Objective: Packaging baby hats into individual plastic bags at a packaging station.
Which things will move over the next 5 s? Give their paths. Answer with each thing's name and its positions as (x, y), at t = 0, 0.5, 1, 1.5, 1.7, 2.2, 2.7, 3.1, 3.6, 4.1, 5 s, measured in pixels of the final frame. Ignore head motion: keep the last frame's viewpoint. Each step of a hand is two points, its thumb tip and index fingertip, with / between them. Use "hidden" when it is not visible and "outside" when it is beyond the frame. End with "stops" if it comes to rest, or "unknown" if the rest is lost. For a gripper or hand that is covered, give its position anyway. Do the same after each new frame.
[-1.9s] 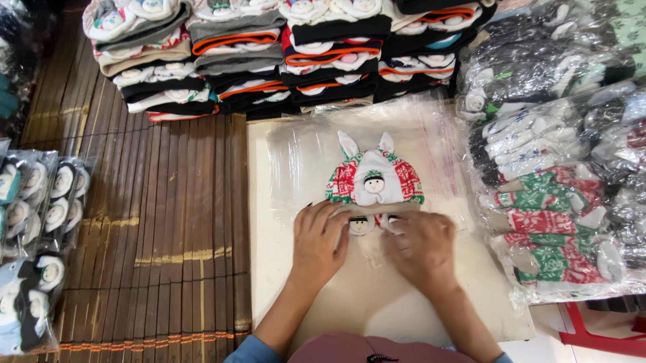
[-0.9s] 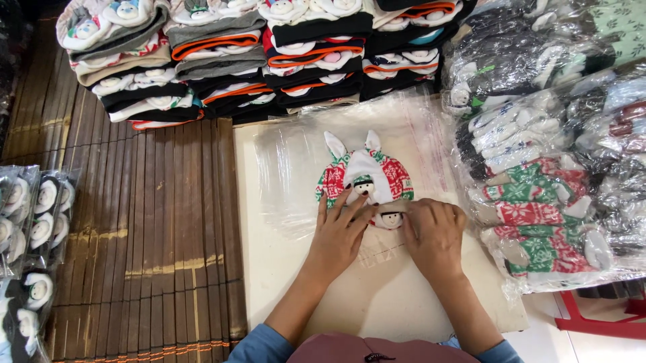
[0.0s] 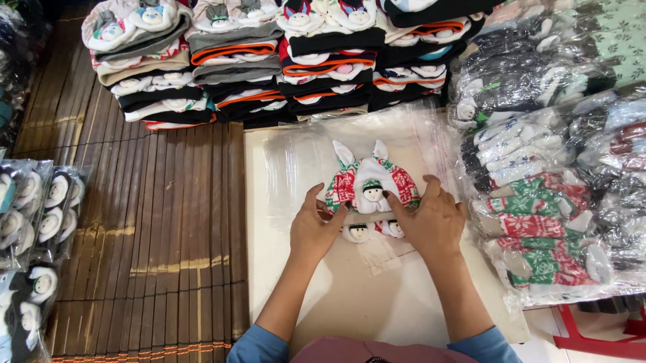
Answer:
red and green patterned baby hat with booties: (372, 192) (371, 197) (370, 199) (404, 194) (401, 194) (385, 192) (384, 190) (390, 188) (393, 186) (400, 182) (394, 254)
left hand: (346, 210)/(324, 189) (356, 218)/(330, 181) (375, 229)/(349, 185) (379, 240)/(366, 206) (383, 244)/(368, 201) (344, 215)/(323, 194) (383, 278)/(367, 224) (381, 266)/(373, 230) (369, 241)/(370, 237) (372, 235)/(368, 224) (343, 204)/(342, 202)
right hand: (387, 197)/(427, 181) (386, 207)/(414, 187) (363, 247)/(376, 211) (408, 215)/(417, 204) (404, 212)/(413, 202) (389, 215)/(402, 199) (391, 199)/(397, 195) (398, 191)/(400, 191) (405, 191)/(402, 190) (415, 189)/(411, 189) (426, 284)/(414, 254)

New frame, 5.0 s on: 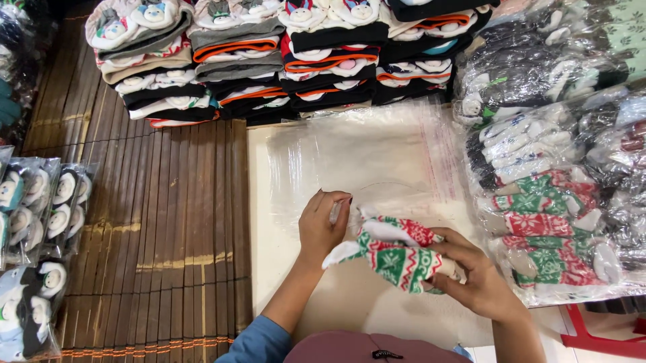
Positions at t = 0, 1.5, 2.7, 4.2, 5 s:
red and green patterned baby hat with booties: (399, 252) (372, 197) (378, 194) (373, 172) (376, 170)
left hand: (347, 201)/(346, 199) (389, 248)/(392, 244) (353, 237)/(344, 211) (365, 240)/(346, 202) (340, 179)/(348, 141)
right hand: (431, 282)/(419, 252) (388, 250)/(394, 213) (372, 244)/(374, 205) (361, 216)/(361, 179) (457, 179)/(458, 137)

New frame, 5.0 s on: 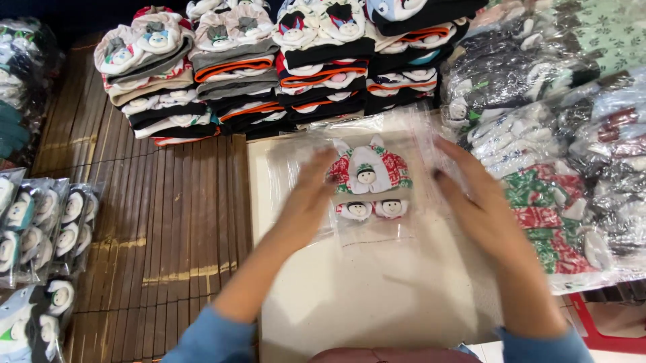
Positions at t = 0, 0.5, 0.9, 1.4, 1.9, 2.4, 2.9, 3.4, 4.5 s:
left hand: (332, 185)/(338, 149) (367, 186)/(355, 159) (369, 186)/(355, 161) (368, 182)/(352, 158) (364, 169)/(352, 149) (363, 169)/(351, 149) (317, 206)/(316, 195) (327, 233)/(328, 232) (315, 209)/(319, 205)
right hand: (439, 178)/(438, 140) (378, 183)/(386, 157) (375, 183)/(384, 158) (375, 178)/(383, 155) (373, 166)/(379, 145) (373, 167)/(380, 146) (422, 210)/(426, 185) (427, 226)/(421, 226) (428, 194)/(429, 192)

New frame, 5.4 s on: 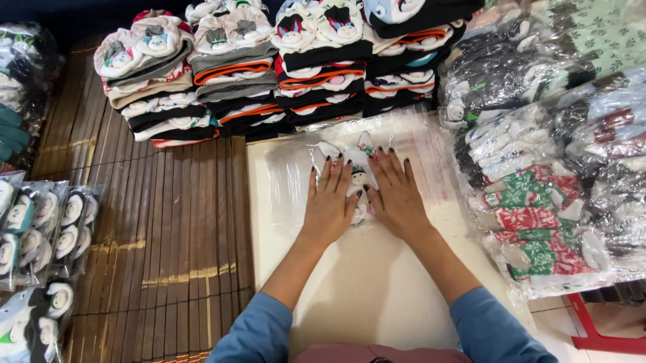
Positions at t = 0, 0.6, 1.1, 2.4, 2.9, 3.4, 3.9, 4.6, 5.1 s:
red and green patterned baby hat with booties: (358, 179) (360, 181) (360, 181) (359, 180) (349, 174) outside (7, 346) (3, 334) (15, 319)
clear plastic bag: (358, 179) (360, 181) (360, 181) (359, 180) (349, 174) outside (7, 346) (3, 334) (15, 319)
left hand: (356, 195)/(351, 164) (360, 200)/(354, 168) (360, 199)/(354, 169) (329, 197)/(324, 191) (319, 196)/(316, 182) outside outside (12, 361)/outside (52, 304)/outside
right hand: (371, 188)/(368, 158) (366, 193)/(369, 163) (366, 193)/(369, 163) (359, 230)/(359, 193) (379, 209)/(378, 190) (376, 211)/(376, 197) (376, 212)/(373, 199) (376, 206)/(373, 186) (376, 202)/(373, 197)

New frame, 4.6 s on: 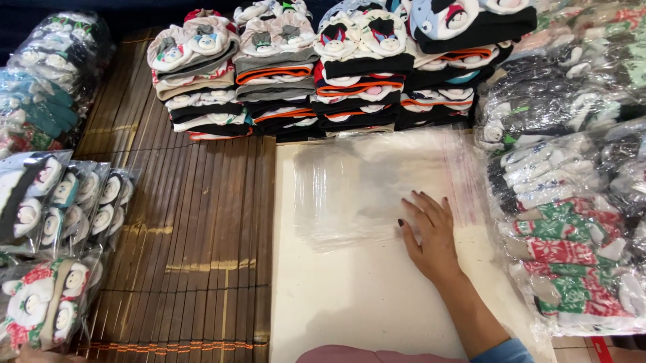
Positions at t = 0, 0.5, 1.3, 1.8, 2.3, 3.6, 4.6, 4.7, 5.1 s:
red and green patterned baby hat with booties: (42, 302) (55, 292) stops
clear plastic bag: (42, 302) (55, 292) stops
clear plastic bag: hidden hidden (379, 193) (374, 233) (387, 261) (378, 266) (381, 268) stops
left hand: (47, 329)/(17, 334) (90, 284)/(43, 293) (341, 209)/(331, 195) (332, 213)/(340, 202) (349, 209)/(354, 195) (343, 200)/(350, 194) (333, 199)/(337, 195) (332, 198)/(337, 196) (361, 214)/(360, 198)
right hand: (402, 222)/(400, 201) (402, 218)/(399, 212) (394, 225)/(393, 222) (420, 215)/(426, 198) (431, 208)/(438, 188) (430, 206)/(433, 195) (435, 204)/(434, 201) (436, 204)/(435, 201) (451, 203)/(448, 193)

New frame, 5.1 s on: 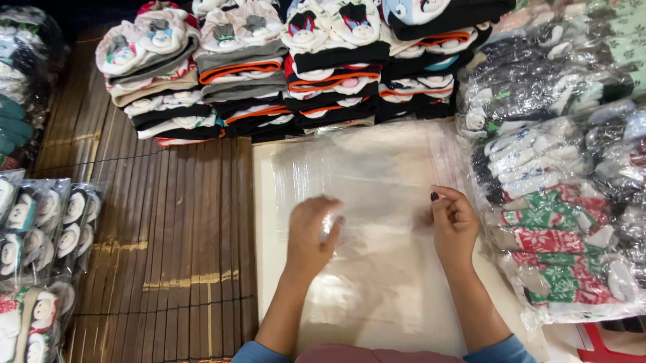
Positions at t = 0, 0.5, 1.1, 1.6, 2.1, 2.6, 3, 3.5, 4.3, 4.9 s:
clear plastic bag: (371, 267) (357, 247) (366, 199) (374, 200) (358, 204) stops
pale pink baby hat with grey brim and booties: (147, 48) (147, 48) (147, 48) (147, 48) (147, 48) (152, 39) (161, 33) (123, 5) (303, 165) (363, 216)
left hand: (344, 218)/(343, 201) (346, 230)/(353, 208) (269, 181)/(268, 164) (257, 271)/(257, 248) (189, 288)/(193, 258) (180, 80)/(152, 27) (154, 46)/(142, 30) (88, 8)/outside (279, 172)/(266, 155) (365, 256)/(357, 211)
right hand: (437, 199)/(433, 189) (367, 243)/(366, 232) (381, 227)/(375, 215) (389, 241)/(359, 211) (350, 258)/(356, 219) (356, 253)/(358, 218) (356, 248)/(358, 214) (358, 249)/(360, 216) (382, 222)/(431, 180) (396, 217)/(409, 186)

